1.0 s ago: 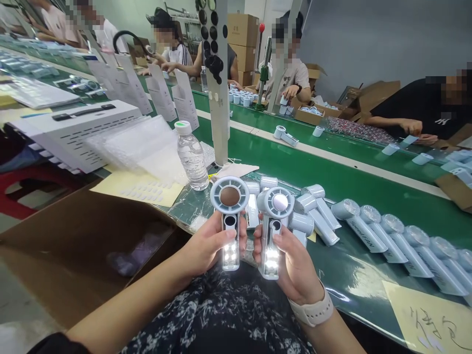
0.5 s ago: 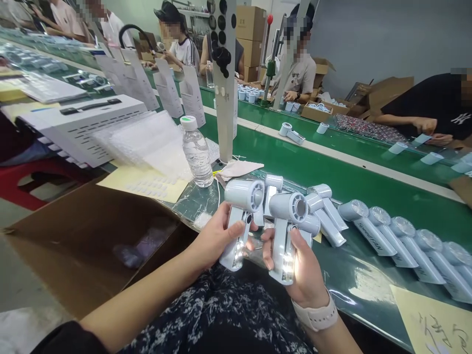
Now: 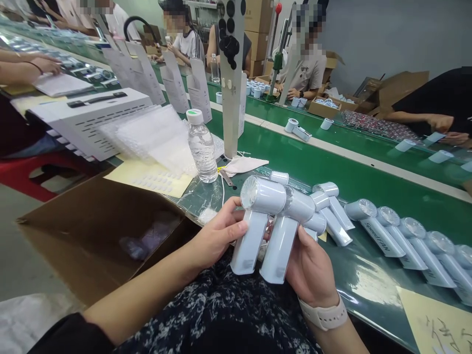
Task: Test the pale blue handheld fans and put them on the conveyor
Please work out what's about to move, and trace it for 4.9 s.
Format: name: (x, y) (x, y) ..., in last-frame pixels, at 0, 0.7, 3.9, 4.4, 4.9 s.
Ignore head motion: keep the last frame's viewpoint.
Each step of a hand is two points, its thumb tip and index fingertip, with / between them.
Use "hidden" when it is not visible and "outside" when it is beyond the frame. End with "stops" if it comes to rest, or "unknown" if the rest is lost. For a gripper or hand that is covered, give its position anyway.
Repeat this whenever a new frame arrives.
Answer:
pale blue handheld fan: (254, 221) (261, 223) outside outside outside
pale blue handheld fan: (286, 232) (298, 231) (359, 235) outside hidden
pale blue handheld fan: hidden hidden (262, 188) (262, 188) (251, 189)
left hand: (252, 224)/(254, 209) (255, 235)/(264, 213) unknown
right hand: (297, 222)/(279, 218) (313, 224)/(298, 216) (344, 263)/(381, 215) outside outside

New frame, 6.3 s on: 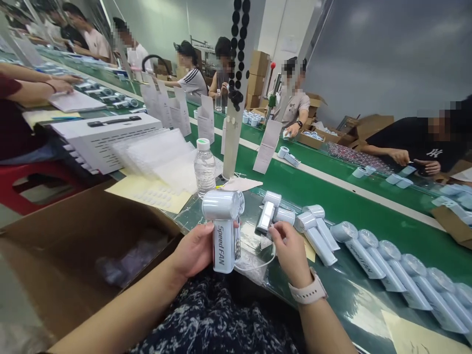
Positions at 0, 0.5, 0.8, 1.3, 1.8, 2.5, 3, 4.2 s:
pale blue handheld fan: (223, 228) (228, 226) (238, 219) (233, 221) (227, 221) (226, 226) hidden (260, 238)
pale blue handheld fan: (239, 218) (247, 220) (251, 212) (252, 216) (246, 215) (254, 218) (306, 237) (293, 249)
white charging cable: (252, 269) (246, 289) (233, 286) (232, 287) (238, 291) (251, 295) (236, 219) (236, 219)
left hand: (218, 222)/(236, 225) (237, 222)/(238, 227) (227, 209)/(248, 222) (222, 215)/(242, 227) (206, 209)/(237, 226) (208, 219)/(246, 223) unknown
right hand: (271, 227)/(270, 234) (262, 263)/(256, 272) (244, 275)/(244, 290) (247, 272)/(244, 291) (245, 269)/(242, 289) (264, 260)/(259, 283) (290, 267)/(286, 247) (289, 263)/(283, 246)

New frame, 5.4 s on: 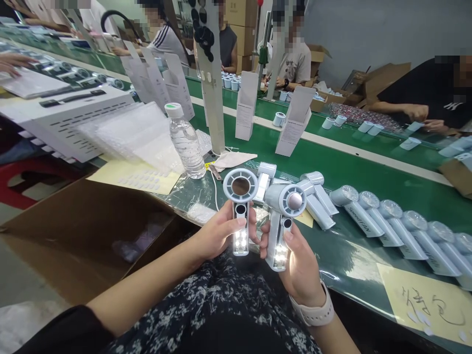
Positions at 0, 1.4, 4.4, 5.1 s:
pale blue handheld fan: (240, 207) (246, 221) (177, 176) (236, 234)
pale blue handheld fan: (283, 222) (283, 237) hidden (329, 273)
left hand: (248, 221)/(250, 213) (242, 210)/(259, 237) (184, 197)/(191, 187) (241, 215)/(250, 221)
right hand: (284, 227)/(270, 222) (295, 222)/(270, 239) unknown

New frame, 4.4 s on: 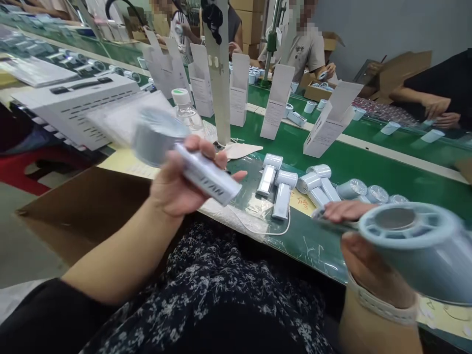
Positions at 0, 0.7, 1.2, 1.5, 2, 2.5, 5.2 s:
pale blue handheld fan: (184, 159) (241, 223) (247, 217) (246, 216) (236, 215) (252, 232) hidden
pale blue handheld fan: hidden (336, 263) (294, 270) (269, 274) (301, 233) (298, 243) hidden
white charging cable: (267, 233) (267, 233) (267, 233) (267, 233) (267, 233) (267, 233) (254, 234)
left hand: (192, 180)/(198, 172) (247, 204)/(256, 210) (245, 201)/(251, 204) (244, 198)/(251, 204) (247, 234)/(252, 200) (250, 275)/(259, 214) unknown

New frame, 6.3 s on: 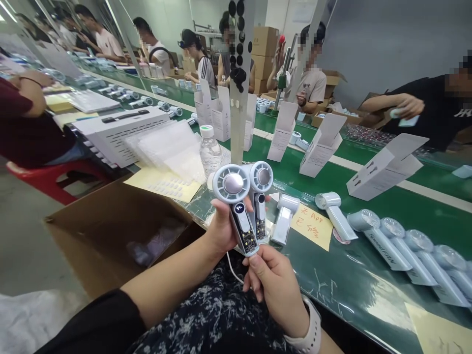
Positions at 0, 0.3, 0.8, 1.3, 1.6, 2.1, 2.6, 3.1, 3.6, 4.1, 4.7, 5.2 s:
pale blue handheld fan: (236, 205) (230, 199) (244, 207) (299, 240) (275, 222) (272, 222) (275, 225) (271, 226) (266, 218) (268, 225) (281, 237) (288, 243)
pale blue handheld fan: (260, 199) (253, 196) (268, 201) (300, 203) (316, 232) (307, 234) (308, 238) (305, 243) (303, 243) (311, 244) (310, 257) (315, 255)
white charging cable: (234, 272) (243, 270) (259, 276) (240, 204) stops
left hand: (214, 200)/(251, 213) (207, 183)/(243, 205) (220, 199)/(262, 206) (291, 244)/(295, 235) (278, 242)/(281, 223) (278, 251)/(281, 227) (282, 251)/(278, 236) (280, 244)/(277, 238) (274, 233)/(268, 222) (273, 225)/(267, 218) (278, 234)/(275, 225) (282, 243)/(281, 230)
right hand: (250, 249)/(246, 269) (254, 250)/(251, 268) (277, 247)/(269, 266) (295, 250)/(295, 229) (310, 244)/(305, 234) (301, 252)/(295, 238) (303, 252)/(297, 240) (302, 249)/(293, 243) (303, 249)/(292, 243) (323, 243)/(299, 244) (329, 244)/(296, 238) (327, 244)/(304, 238)

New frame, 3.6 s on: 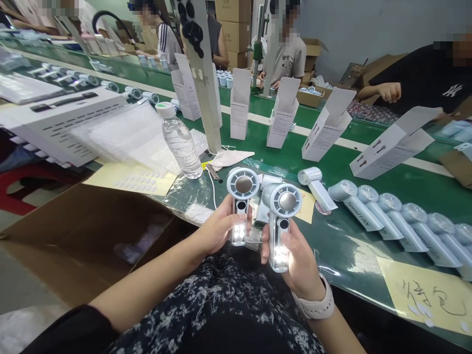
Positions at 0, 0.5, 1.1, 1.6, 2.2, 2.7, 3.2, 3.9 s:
pale blue handheld fan: (240, 203) (243, 210) (255, 220) (260, 225) (242, 215) (249, 215) (256, 215) (245, 240)
pale blue handheld fan: (282, 222) (290, 222) (289, 234) (294, 233) (286, 224) (288, 236) (291, 229) (285, 248)
left hand: (251, 217)/(246, 207) (249, 209)/(245, 202) (252, 218)/(252, 209) (255, 227)/(256, 214) (249, 212)/(250, 212) (253, 235)/(259, 212) (252, 220)/(261, 204) (251, 243)/(259, 229)
right hand: (280, 228)/(271, 224) (301, 219)/(278, 224) (305, 219)/(273, 219) (304, 220)/(281, 218) (298, 217)/(282, 214) (296, 222)/(282, 232) (299, 212)/(285, 205) (265, 255)/(276, 217)

